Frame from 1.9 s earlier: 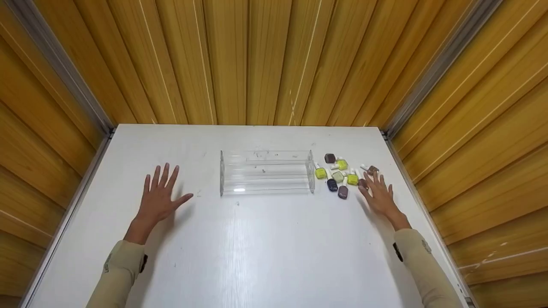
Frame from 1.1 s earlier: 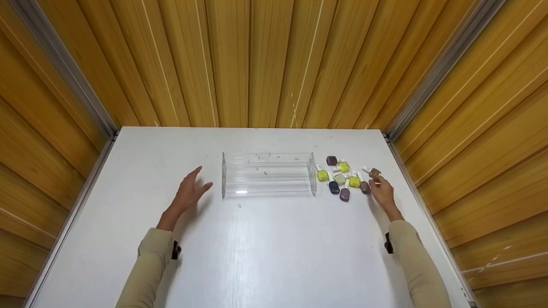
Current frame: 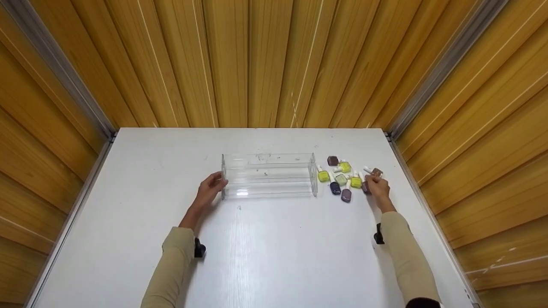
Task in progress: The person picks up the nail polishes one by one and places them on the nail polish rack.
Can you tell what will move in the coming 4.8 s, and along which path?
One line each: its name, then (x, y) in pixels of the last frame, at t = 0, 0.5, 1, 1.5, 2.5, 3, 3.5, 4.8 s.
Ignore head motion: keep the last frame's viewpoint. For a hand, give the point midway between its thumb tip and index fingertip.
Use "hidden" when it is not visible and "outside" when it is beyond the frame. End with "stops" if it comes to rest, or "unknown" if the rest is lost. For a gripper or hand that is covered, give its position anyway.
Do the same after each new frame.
mauve nail polish bottle: (365, 187) (366, 188) (369, 188) (370, 187) (334, 159) (312, 155) (294, 154) (253, 154)
right hand: (372, 179) (368, 182) (374, 181) (377, 181) (342, 152) (319, 150) (301, 150) (258, 149)

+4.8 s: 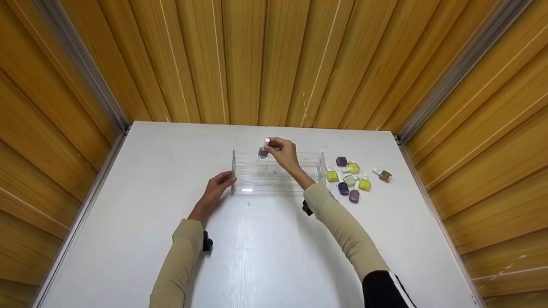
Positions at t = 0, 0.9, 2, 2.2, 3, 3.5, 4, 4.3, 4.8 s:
mauve nail polish bottle: (264, 151) (251, 155) stops
right hand: (269, 146) (255, 153) (325, 147) (346, 155) (371, 191) (365, 192) (365, 194) (365, 193) (368, 190)

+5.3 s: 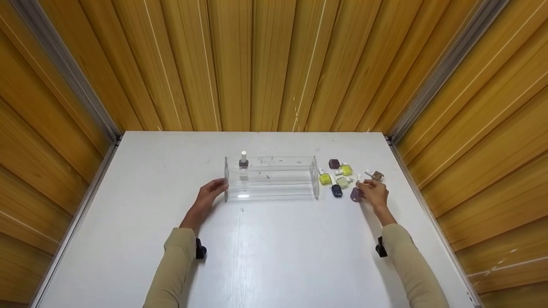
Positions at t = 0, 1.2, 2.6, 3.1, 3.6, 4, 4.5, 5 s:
purple nail polish bottle: (356, 193) (342, 173) (297, 168) (279, 166) (258, 171) (249, 173) (245, 176) (245, 176)
right hand: (365, 185) (349, 169) (302, 163) (283, 161) (262, 167) (254, 170) (248, 174) (248, 175)

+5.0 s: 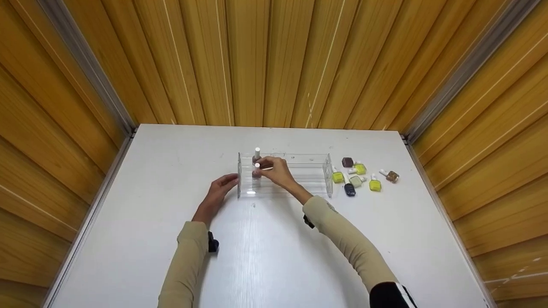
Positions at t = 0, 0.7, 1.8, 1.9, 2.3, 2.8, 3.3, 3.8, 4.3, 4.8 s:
navy nail polish bottle: (349, 189) (349, 189) (349, 189) (349, 189) (349, 189) (350, 191) (354, 189) (356, 183) (354, 177) (344, 174)
right hand: (261, 171) (324, 160) (359, 179) (360, 181) (354, 181) (353, 184) (359, 179) (363, 175) (361, 170) (349, 166)

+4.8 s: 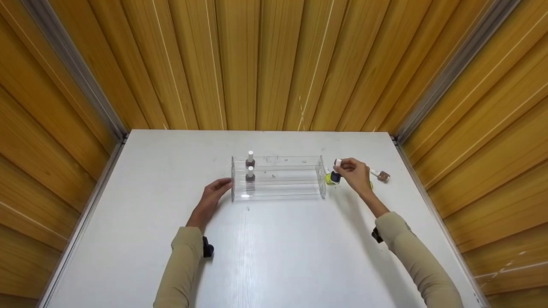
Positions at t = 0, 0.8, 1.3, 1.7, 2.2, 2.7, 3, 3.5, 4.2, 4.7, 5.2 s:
navy nail polish bottle: (336, 175) (300, 176) (278, 180) (268, 184) (257, 188) (252, 190) stops
right hand: (341, 167) (305, 169) (283, 175) (273, 178) (263, 183) (257, 187) (255, 189) (255, 190) (294, 174) (348, 159) (374, 167)

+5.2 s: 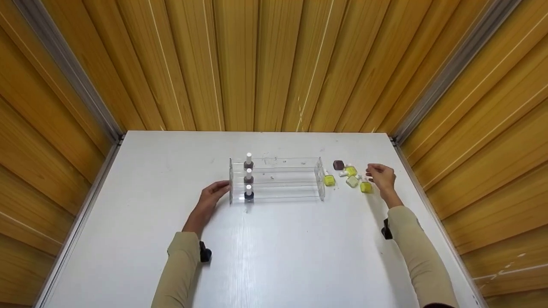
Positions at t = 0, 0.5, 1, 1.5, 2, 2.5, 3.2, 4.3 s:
yellow nail polish bottle: (366, 187) (366, 187) (363, 185) (366, 189) (368, 187) (366, 182) (343, 179) (311, 168)
right hand: (374, 169) (378, 182) (368, 181) (371, 182) (376, 181) (375, 177) (351, 174) (318, 163)

